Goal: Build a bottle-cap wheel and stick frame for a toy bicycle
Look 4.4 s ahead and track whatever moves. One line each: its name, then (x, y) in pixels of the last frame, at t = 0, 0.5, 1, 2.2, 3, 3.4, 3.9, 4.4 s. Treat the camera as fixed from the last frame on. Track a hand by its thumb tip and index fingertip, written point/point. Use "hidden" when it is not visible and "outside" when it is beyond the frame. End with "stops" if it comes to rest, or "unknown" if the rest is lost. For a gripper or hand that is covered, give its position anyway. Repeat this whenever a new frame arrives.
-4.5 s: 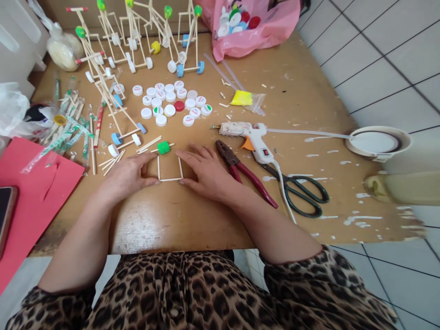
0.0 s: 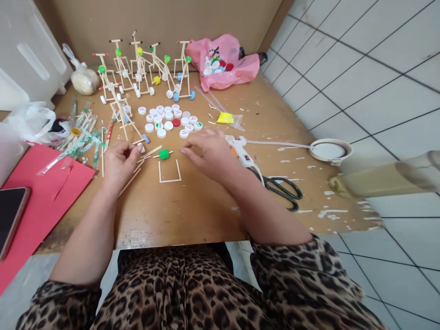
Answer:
green bottle-cap wheel on a stick axle: (164, 154) (162, 153) (172, 141) (176, 136) stops
thin wooden stick: hidden hidden hidden hidden (141, 150) (142, 145) (159, 156) (160, 159)
thin wooden stick: (153, 151) (153, 151) (153, 151) (148, 154) (153, 145) (155, 140) (160, 156) (161, 157)
left hand: (140, 146)/(137, 155) (132, 145)/(136, 147) (136, 148)/(139, 150) (136, 163)/(140, 163) (135, 157)/(136, 160) (146, 151)/(144, 148) (165, 163)/(159, 163) (168, 164)/(161, 167)
right hand: (180, 147)/(182, 155) (170, 150)/(164, 153) (180, 142)/(180, 146) (158, 149)/(154, 151) (162, 148)/(159, 151) (162, 146)/(149, 133) (157, 155)/(157, 144) (159, 160)/(159, 146)

